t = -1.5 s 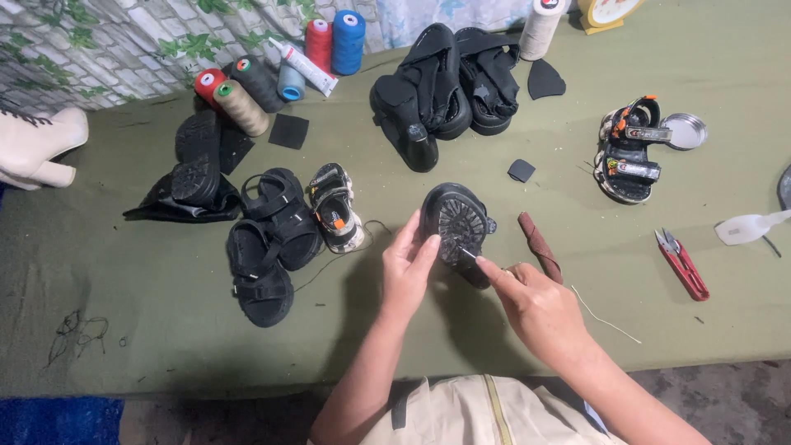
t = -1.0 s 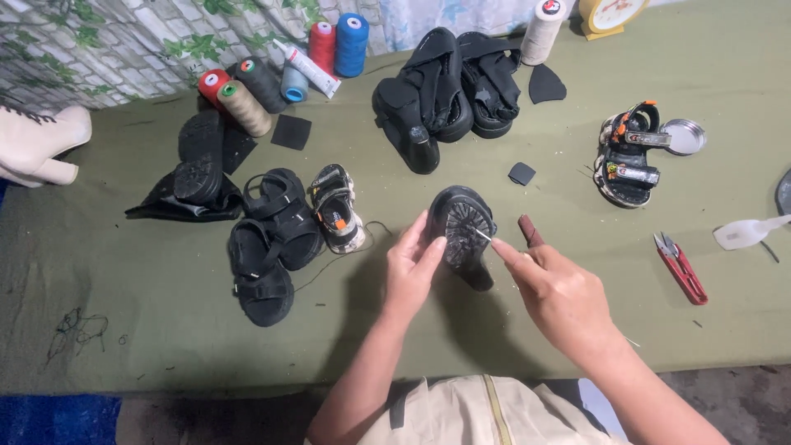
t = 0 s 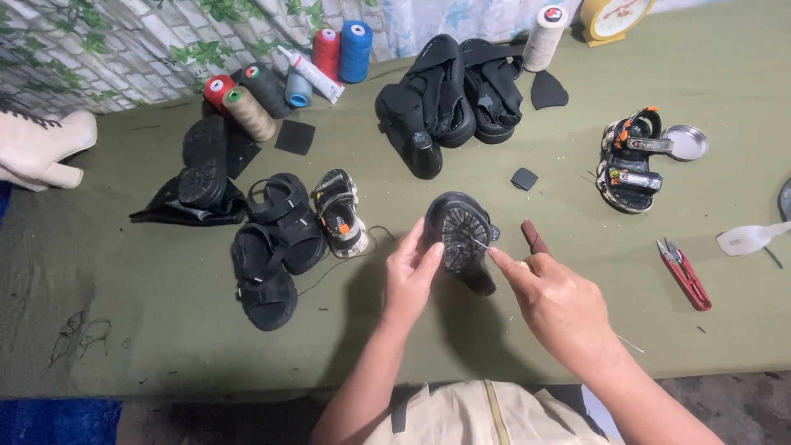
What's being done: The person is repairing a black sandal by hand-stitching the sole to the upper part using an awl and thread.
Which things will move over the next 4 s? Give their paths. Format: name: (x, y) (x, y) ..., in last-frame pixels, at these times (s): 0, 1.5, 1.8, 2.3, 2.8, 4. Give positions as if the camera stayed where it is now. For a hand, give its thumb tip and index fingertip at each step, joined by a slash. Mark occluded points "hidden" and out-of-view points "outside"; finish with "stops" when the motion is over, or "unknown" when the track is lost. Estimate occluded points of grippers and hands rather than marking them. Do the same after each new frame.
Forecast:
wooden-handled awl: (488, 248) (480, 261) (478, 258) (486, 258) (479, 266) (486, 254)
right hand: (519, 266)/(492, 258) (506, 279)/(479, 270) (504, 279)/(476, 269) (510, 278)/(484, 268) (504, 282)/(480, 275) (511, 276)/(487, 265)

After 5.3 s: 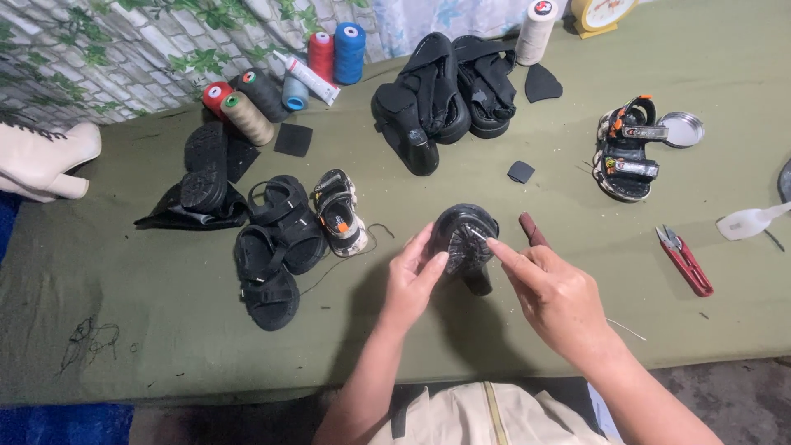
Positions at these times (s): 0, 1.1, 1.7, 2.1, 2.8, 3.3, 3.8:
black heeled sandal: (466, 246) (448, 240) (449, 249) (448, 252) (444, 240) (439, 230) (441, 228)
wooden-handled awl: (486, 240) (483, 253) (479, 244) (477, 248) (485, 250) (477, 253) (490, 262)
left hand: (445, 256)/(435, 223) (419, 244)/(415, 216) (418, 251)/(417, 219) (415, 254)/(416, 220) (410, 237)/(407, 207) (407, 223)/(403, 196) (405, 220)/(399, 194)
right hand: (514, 264)/(483, 247) (518, 275)/(487, 254) (499, 271)/(477, 245) (506, 281)/(486, 260) (509, 285)/(492, 259) (498, 287)/(482, 260) (514, 293)/(497, 270)

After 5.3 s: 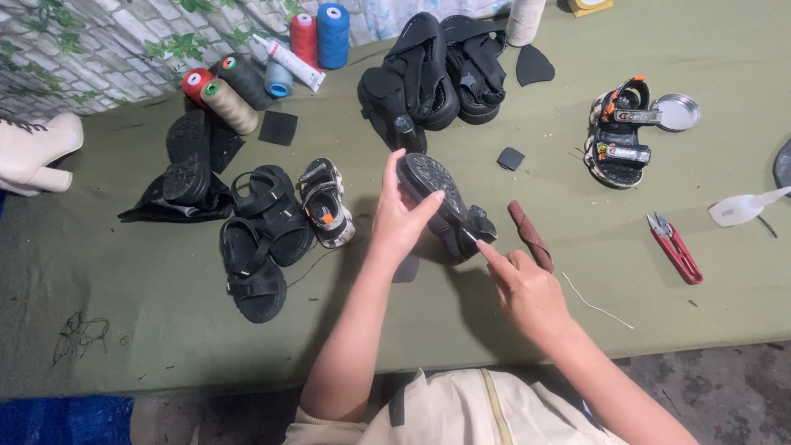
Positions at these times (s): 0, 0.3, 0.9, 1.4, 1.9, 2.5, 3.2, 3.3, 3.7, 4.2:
black heeled sandal: (445, 208) (444, 209) (440, 211) (438, 211) (442, 212) (454, 214) (458, 216) (464, 216) (470, 217) (470, 209)
wooden-handled awl: (477, 242) (473, 244) (474, 257) (466, 252) (471, 246) (463, 233) (503, 233) (509, 218) (495, 239) (491, 208)
left hand: (441, 193)/(401, 148) (437, 191)/(394, 153) (429, 196)/(385, 158) (436, 201)/(391, 159) (445, 200)/(400, 156) (441, 203)/(418, 166) (443, 204)/(422, 164) (446, 206)/(430, 166) (479, 233)/(438, 186) (467, 227)/(452, 202)
right hand: (490, 267)/(476, 245) (493, 274)/(478, 251) (503, 287)/(480, 263) (486, 285)/(474, 262) (495, 273)/(477, 254) (494, 258)/(459, 234) (525, 269)/(506, 246) (524, 246)/(507, 215) (505, 260)/(492, 230) (531, 227)/(510, 214)

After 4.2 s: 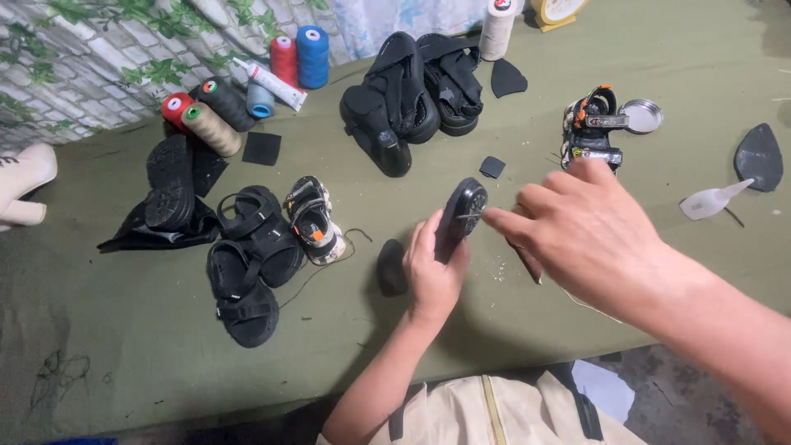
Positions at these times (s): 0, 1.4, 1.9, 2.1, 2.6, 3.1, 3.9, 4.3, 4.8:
black heeled sandal: (461, 219) (441, 233) (429, 243) (420, 244) (411, 244) (418, 242) (419, 237) stops
wooden-handled awl: (482, 216) (519, 106) (502, 129) (515, 131) (432, 200) (431, 209) (468, 219) (461, 241) (476, 229)
left hand: (459, 236)/(443, 212) (441, 252)/(411, 214) (424, 219)/(408, 203) (411, 224)/(402, 206) (388, 233)/(389, 204) (393, 223)/(399, 198) (395, 215)/(399, 187) (393, 205)/(398, 180) (400, 199)/(406, 177)
right hand: (521, 232)/(501, 221) (453, 185)/(471, 190) (446, 188)/(430, 193) (447, 184)/(436, 188) (452, 203)/(452, 204) (452, 214)/(448, 216) (479, 231)/(469, 224) (465, 252)/(459, 248) (475, 237)/(472, 238)

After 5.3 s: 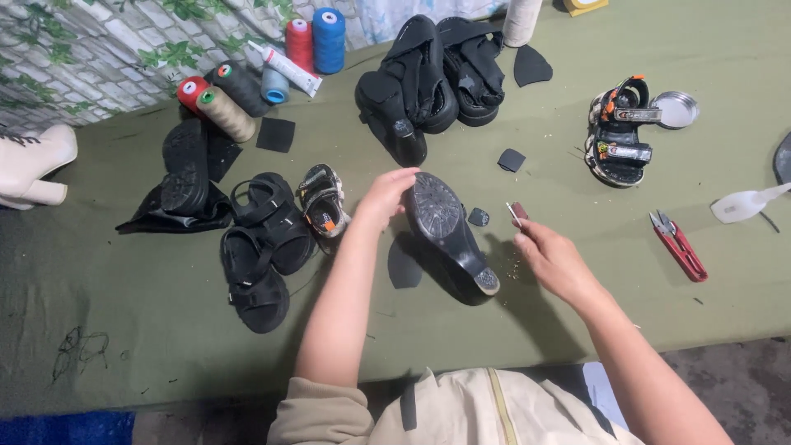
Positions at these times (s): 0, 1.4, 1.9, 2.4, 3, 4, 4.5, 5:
rolled brown sandpaper: (520, 213) (520, 213) (521, 212) (518, 205) (487, 228) (382, 226) stops
black rubber sole piece: (404, 262) (410, 253) (405, 236) (410, 221) (398, 250) stops
left hand: (414, 177)/(415, 169) (417, 275)/(397, 251) (416, 245)/(396, 231) (417, 235)/(396, 218) (450, 253)/(434, 229) (392, 241)/(390, 227) stops
right hand: (518, 236)/(516, 223) (516, 238)/(508, 221) (538, 237)/(534, 224) (514, 243)/(504, 225) (497, 239)/(511, 204) (470, 220)/(466, 210) (472, 216)/(469, 207) (474, 224)/(468, 218)

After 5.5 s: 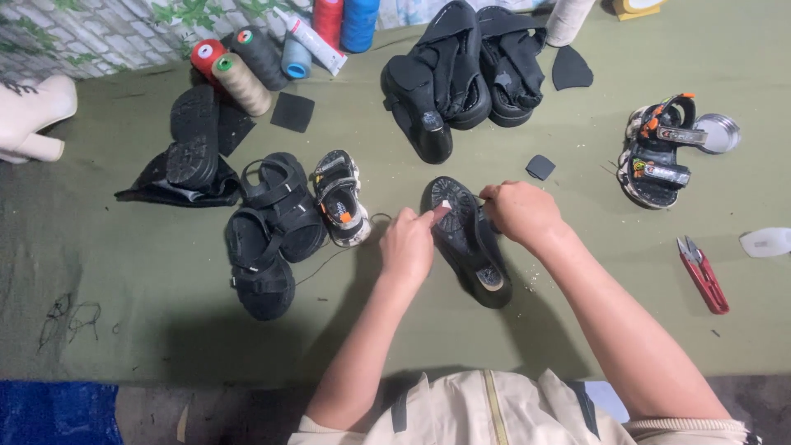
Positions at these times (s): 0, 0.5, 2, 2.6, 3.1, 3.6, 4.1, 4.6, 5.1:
rolled brown sandpaper: (436, 215) (435, 198) (456, 210) (434, 227) (408, 215) (430, 222) (430, 222) (418, 229) (428, 207)
left hand: (427, 227)/(431, 216) (433, 195)/(433, 208) (446, 216)/(448, 214) (419, 231)/(428, 233) (398, 234)/(401, 221) (416, 239)/(421, 226) (417, 240)/(421, 225) (405, 247)/(411, 235) (420, 213)/(424, 218)
right hand: (492, 204)/(489, 199) (497, 214)/(493, 206) (500, 241)/(496, 236) (500, 235)/(491, 229) (504, 229)/(497, 224) (494, 238)/(487, 231) (485, 248)/(482, 244) (493, 244)/(488, 237) (497, 239)/(491, 230)

